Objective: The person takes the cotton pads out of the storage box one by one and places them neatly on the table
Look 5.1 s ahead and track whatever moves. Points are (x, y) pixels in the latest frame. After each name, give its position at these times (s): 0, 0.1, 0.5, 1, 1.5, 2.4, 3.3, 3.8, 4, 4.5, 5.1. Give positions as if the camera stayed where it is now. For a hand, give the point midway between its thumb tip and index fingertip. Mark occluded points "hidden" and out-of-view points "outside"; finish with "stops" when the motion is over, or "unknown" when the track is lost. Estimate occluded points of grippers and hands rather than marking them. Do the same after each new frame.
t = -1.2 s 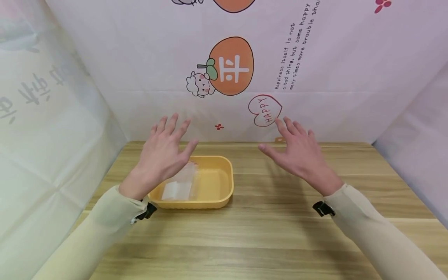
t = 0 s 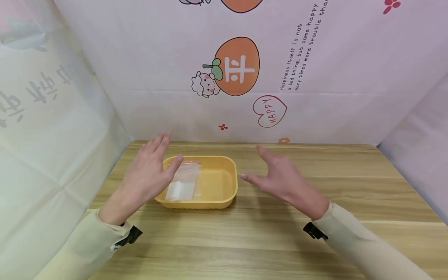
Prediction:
yellow plastic storage box: (196, 183) (196, 183) (196, 183) (196, 183) (196, 183) (199, 183) (209, 182) stops
clear zip bag with white cotton pad: (186, 181) (186, 181) (186, 181) (186, 181) (186, 181) (186, 181) (186, 181) (186, 181) (186, 181) (186, 181) (204, 175)
left hand: (180, 145) (179, 147) (169, 157) (164, 176) (164, 186) (169, 187) (179, 187) (181, 186) stops
right hand: (254, 160) (252, 164) (245, 175) (240, 181) (240, 184) (248, 177) (236, 174) (224, 176) (219, 173) (211, 172) (215, 172)

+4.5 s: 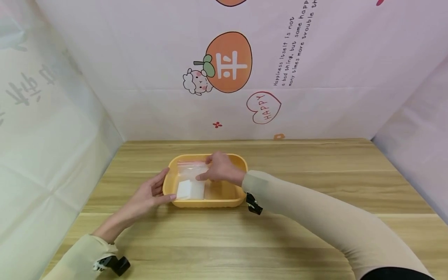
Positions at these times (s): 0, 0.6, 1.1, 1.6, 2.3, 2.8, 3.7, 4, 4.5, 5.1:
clear zip bag with white cotton pad: (194, 180) (195, 177) (196, 177) (199, 171) (235, 150) (260, 153) (271, 169) (271, 171) (271, 174) (270, 174)
right hand: (205, 171) (209, 171) (203, 170) (207, 163) (238, 141) (267, 142) (276, 159) (280, 162) (279, 165) (279, 166)

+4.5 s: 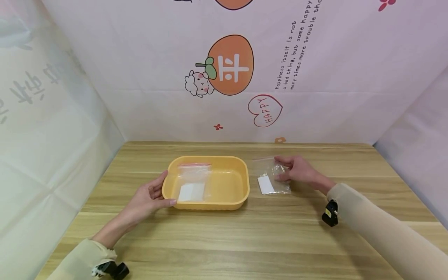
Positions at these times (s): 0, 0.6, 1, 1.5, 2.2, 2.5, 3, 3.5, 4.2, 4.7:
right hand: (280, 168) (280, 169) (280, 170) (281, 170) (264, 162) (236, 169) (216, 174) (210, 176) (205, 179) (205, 180)

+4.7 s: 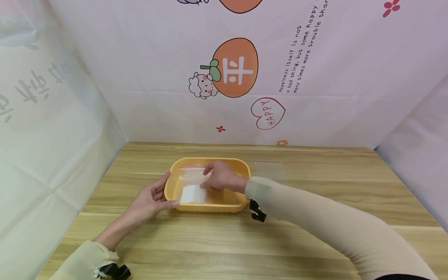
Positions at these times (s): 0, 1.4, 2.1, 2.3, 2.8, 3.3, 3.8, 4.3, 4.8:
clear zip bag with white cotton pad: (197, 184) (206, 177) (255, 159) (269, 158) (290, 174) (300, 178) (303, 180) stops
right hand: (207, 182) (215, 171) (258, 151) (273, 150) (296, 163) (306, 171) (309, 175) stops

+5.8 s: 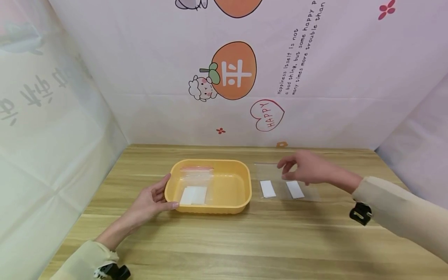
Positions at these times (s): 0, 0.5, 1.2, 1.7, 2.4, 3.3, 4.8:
clear zip bag with white cotton pad: (197, 186) (197, 186) (197, 186) (197, 186) (196, 184) (207, 174) (285, 183)
right hand: (284, 174) (231, 177) (215, 179) (208, 179) (195, 176) (214, 168) (292, 178)

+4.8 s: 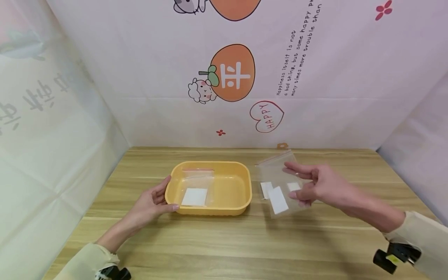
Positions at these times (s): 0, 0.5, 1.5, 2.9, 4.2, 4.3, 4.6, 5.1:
clear zip bag with white cotton pad: (284, 184) (286, 216) (285, 233) stops
right hand: (291, 179) (292, 210) (292, 230) (295, 234) (226, 181) (221, 180) (217, 180) (213, 183)

